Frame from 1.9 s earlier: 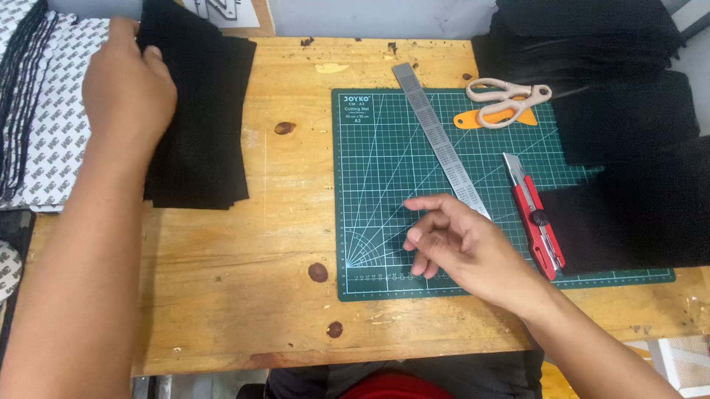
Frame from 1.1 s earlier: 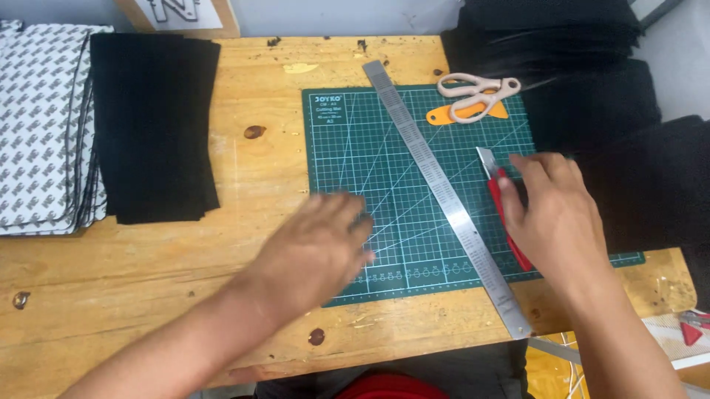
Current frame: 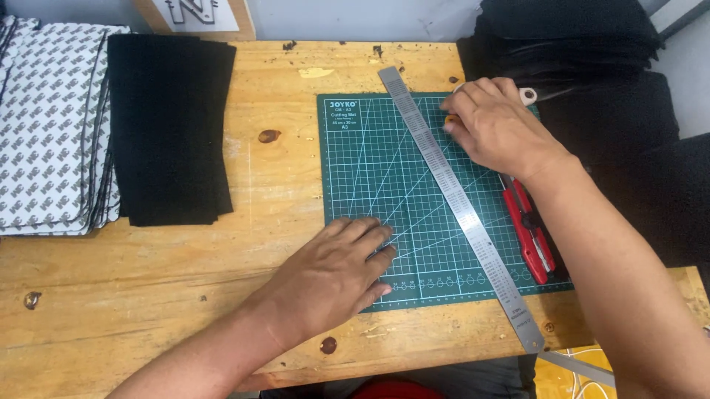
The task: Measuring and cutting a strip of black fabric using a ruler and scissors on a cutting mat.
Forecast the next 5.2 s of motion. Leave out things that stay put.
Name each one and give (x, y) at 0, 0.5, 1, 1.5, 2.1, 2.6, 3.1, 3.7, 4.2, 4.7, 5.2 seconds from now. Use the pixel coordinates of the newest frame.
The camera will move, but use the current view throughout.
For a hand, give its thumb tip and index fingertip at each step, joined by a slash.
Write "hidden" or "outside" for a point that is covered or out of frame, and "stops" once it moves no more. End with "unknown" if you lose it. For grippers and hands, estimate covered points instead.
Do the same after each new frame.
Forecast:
orange plastic scraper: (453, 119) (446, 132) (483, 127) (416, 216) (366, 174) (349, 125) (357, 127) (413, 194) (398, 164) (384, 183) (384, 183)
red utility knife: (526, 219) (526, 219) (526, 219) (526, 219) (526, 219) (526, 219) (526, 219) (526, 219) (526, 219) (520, 211) (493, 147)
left hand: (390, 288)/(392, 254) (387, 288)/(390, 254) (384, 288)/(387, 254) (377, 259)/(366, 241) (377, 264)/(355, 263) (377, 266)/(354, 259) (312, 181)/(310, 200) (339, 191)/(322, 220) (367, 217)/(362, 205) (380, 253)/(380, 227) (380, 256)/(380, 231)
right hand: (446, 127)/(445, 109) (442, 135)/(453, 128) (489, 87)/(514, 83) (446, 250)/(412, 230) (383, 195)/(358, 185) (366, 155)/(336, 142) (360, 109)/(356, 105) (408, 178)/(403, 187) (409, 176)/(395, 164) (505, 232)/(526, 193) (506, 167)/(507, 137)

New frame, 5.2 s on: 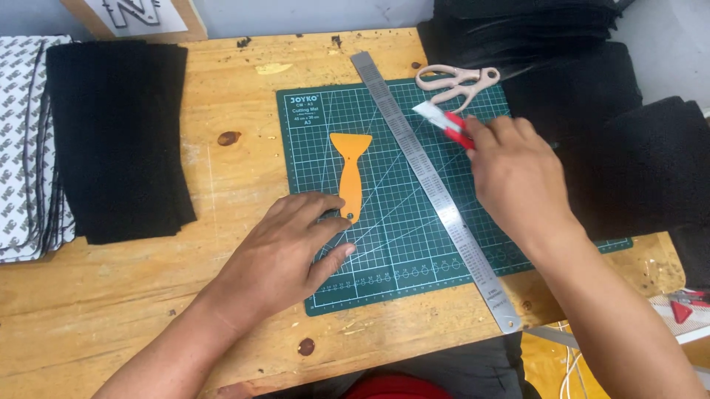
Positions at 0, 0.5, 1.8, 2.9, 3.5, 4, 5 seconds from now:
red utility knife: (457, 131) (478, 127) stops
roll of black fabric: (646, 168) (646, 168) (674, 168) (639, 216) (641, 223) (641, 223) (668, 200)
left hand: (350, 251)/(350, 226) (352, 252)/(352, 225) (354, 258)/(352, 230) (349, 252)/(347, 221) (338, 251)/(323, 206) (337, 251)/(321, 207) (333, 254)/(318, 205)
right hand: (473, 150)/(472, 119) (550, 161)/(622, 95) (684, 187)/(689, 177) (652, 258)/(661, 243) (505, 264)/(504, 232) (504, 263)/(505, 236) (618, 221)/outside

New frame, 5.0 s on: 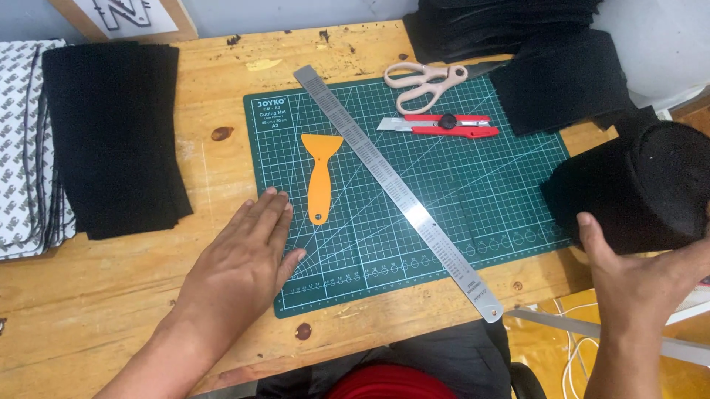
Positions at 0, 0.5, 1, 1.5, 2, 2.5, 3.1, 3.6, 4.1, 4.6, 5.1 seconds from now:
orange plastic scraper: (321, 177) (321, 177) (321, 177) (321, 177) (321, 177) (321, 177) (325, 185) (364, 118) (441, 22) (427, 36) (394, 7)
steel ruler: (397, 192) (397, 192) (397, 192) (399, 189) (413, 196) (411, 190) stops
green cutting mat: (410, 190) (415, 187) (416, 187) (427, 174) stops
roll of black fabric: (635, 188) (623, 181) (614, 176) stops
left hand: (304, 254)/(289, 205) (305, 258)/(292, 203) (305, 259)/(291, 207) (348, 292)/(320, 235) (348, 301)/(318, 235) (350, 308)/(319, 235) (348, 301)/(316, 234) stops

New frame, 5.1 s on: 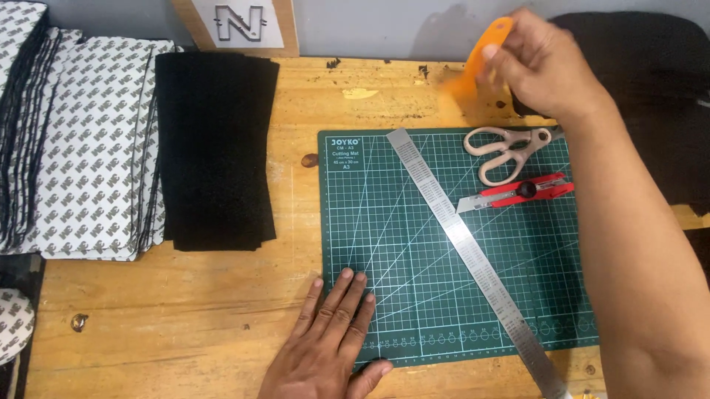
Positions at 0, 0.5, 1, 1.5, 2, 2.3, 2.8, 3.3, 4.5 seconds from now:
orange plastic scraper: (479, 60) (503, 77) (478, 73) (453, 75) (437, 99) (469, 106) (420, 69) (409, 112) (357, 89)
right hand: (484, 49)/(483, 49) (508, 81)/(538, 80) (506, 91)/(488, 76) (482, 97)/(461, 72) (467, 117)/(448, 98) (487, 121)/(471, 99) (433, 85)/(424, 64) (428, 128)/(416, 113) (389, 107)/(366, 100)

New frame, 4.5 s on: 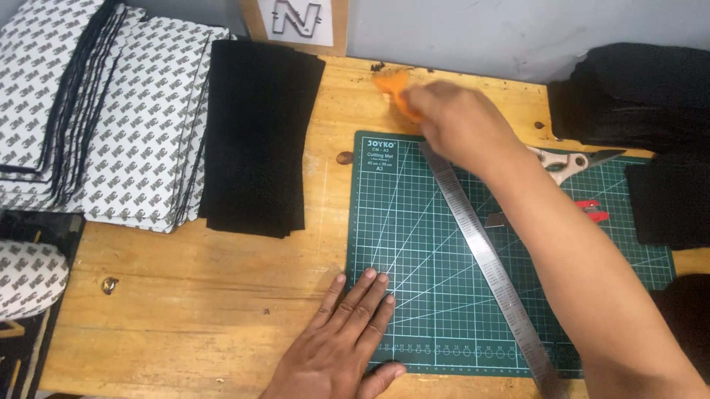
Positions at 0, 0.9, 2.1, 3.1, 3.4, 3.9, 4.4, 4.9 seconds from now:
orange plastic scraper: (399, 94) (435, 79) (490, 107) (541, 149) (597, 226) (608, 249) (682, 296) (682, 296)
steel ruler: (493, 269) (493, 269) (493, 269) (493, 269) (493, 269) (493, 269) (500, 289) (530, 272)
left hand: (406, 369)/(394, 295) (406, 370)/(394, 294) (403, 368)/(395, 294) (406, 371)/(395, 300) (396, 377)/(385, 305) (301, 208)/(213, 148) (276, 187)/(208, 131) (259, 160)/(224, 97)
right hand: (431, 115)/(410, 106) (465, 100)/(448, 80) (512, 65)/(516, 60) (547, 156)/(551, 151) (591, 247)/(593, 221) (545, 259)/(570, 225) (498, 316)/(495, 278) (534, 290)/(532, 258)

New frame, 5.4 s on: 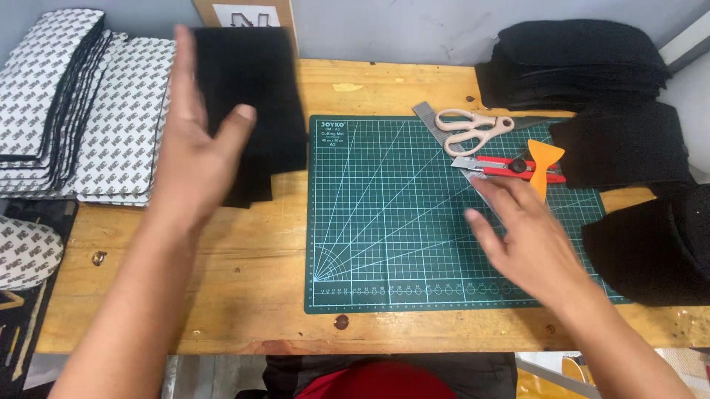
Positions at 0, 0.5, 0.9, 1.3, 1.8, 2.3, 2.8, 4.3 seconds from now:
orange plastic scraper: (540, 175) (540, 175) (540, 175) (540, 175) (535, 172) (548, 188) (523, 299) (540, 279)
black fabric strip: (251, 102) (375, 198) (369, 194) (351, 190) (337, 187) (333, 188) (334, 188) (335, 195)
left hand: (245, 114)/(178, 30) (343, 161)/(325, 136) (347, 157)/(344, 128) (328, 153)/(329, 131) (313, 146)/(306, 135) (311, 145)/(304, 135) (313, 147)/(308, 137) (316, 152)/(313, 138)
right hand: (471, 216)/(473, 178) (385, 183)/(383, 156) (388, 200)/(383, 175) (433, 167)/(428, 153) (522, 193)/(550, 180) (595, 209)/(560, 178) (532, 334)/(523, 294) (551, 306)/(539, 276)

